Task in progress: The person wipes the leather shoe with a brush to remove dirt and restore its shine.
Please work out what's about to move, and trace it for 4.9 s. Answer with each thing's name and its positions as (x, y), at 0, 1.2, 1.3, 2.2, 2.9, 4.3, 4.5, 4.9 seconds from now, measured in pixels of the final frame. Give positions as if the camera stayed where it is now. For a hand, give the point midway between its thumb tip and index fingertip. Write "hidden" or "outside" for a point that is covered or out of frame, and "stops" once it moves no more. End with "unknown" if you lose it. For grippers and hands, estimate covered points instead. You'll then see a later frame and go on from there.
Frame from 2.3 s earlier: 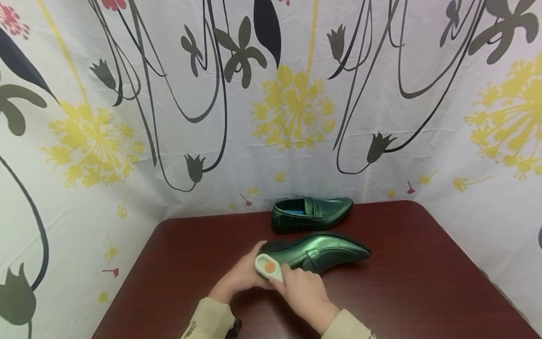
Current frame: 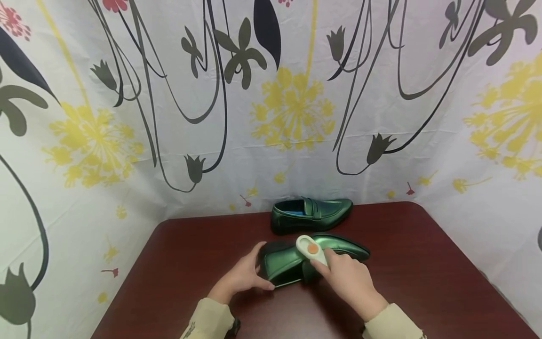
white shoe brush with orange button: (315, 251) (329, 253) (331, 254) (347, 255) (365, 260) (374, 256) (366, 252) (351, 248)
right hand: (324, 263) (338, 264) (339, 264) (355, 268) (373, 274) (380, 268) (372, 264) (357, 258)

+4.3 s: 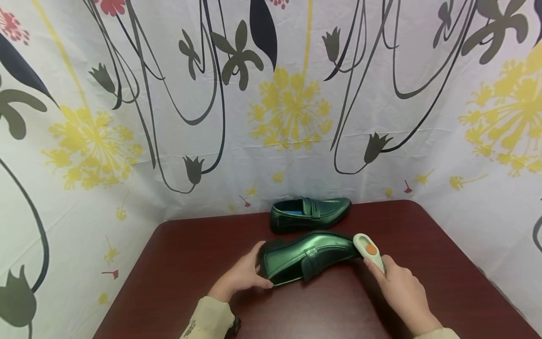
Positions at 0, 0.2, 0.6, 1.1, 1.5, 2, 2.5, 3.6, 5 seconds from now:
white shoe brush with orange button: (372, 253) (364, 250) (349, 246) (326, 246) (315, 245) (303, 247) (288, 252) (272, 269) (281, 259)
right hand: (378, 265) (370, 261) (355, 256) (334, 254) (324, 254) (315, 260) (299, 260) (284, 277) (292, 269)

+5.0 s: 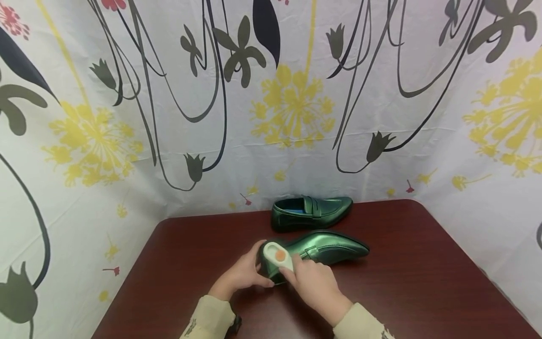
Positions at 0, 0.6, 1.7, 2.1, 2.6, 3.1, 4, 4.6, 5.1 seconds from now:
white shoe brush with orange button: (282, 258) (277, 262) (288, 255) (295, 252) (301, 249) (305, 248) (318, 246) (328, 245) (342, 245)
right hand: (293, 268) (290, 273) (301, 265) (307, 262) (313, 261) (316, 259) (329, 256) (339, 254) (352, 256)

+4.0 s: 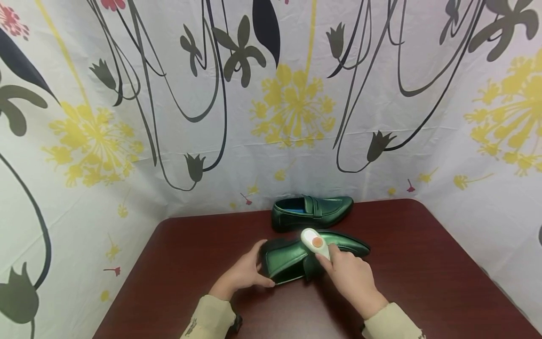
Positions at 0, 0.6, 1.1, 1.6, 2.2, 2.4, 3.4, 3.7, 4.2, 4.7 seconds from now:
green leather loafer: (310, 254) (311, 254) (311, 254) (311, 254) (312, 254) (312, 254) (315, 250) (320, 249) (320, 243) (319, 241)
white shoe brush with orange button: (318, 246) (329, 245) (342, 245) (356, 247) (366, 250) (371, 252) (397, 263) (397, 263) (393, 261) (391, 261)
left hand: (275, 261) (276, 260) (276, 260) (277, 260) (276, 260) (276, 260) (277, 252) (283, 244) (285, 234) (284, 229)
right hand: (330, 256) (340, 254) (353, 256) (366, 260) (374, 262) (379, 264) (402, 275) (406, 278) (400, 274) (400, 274)

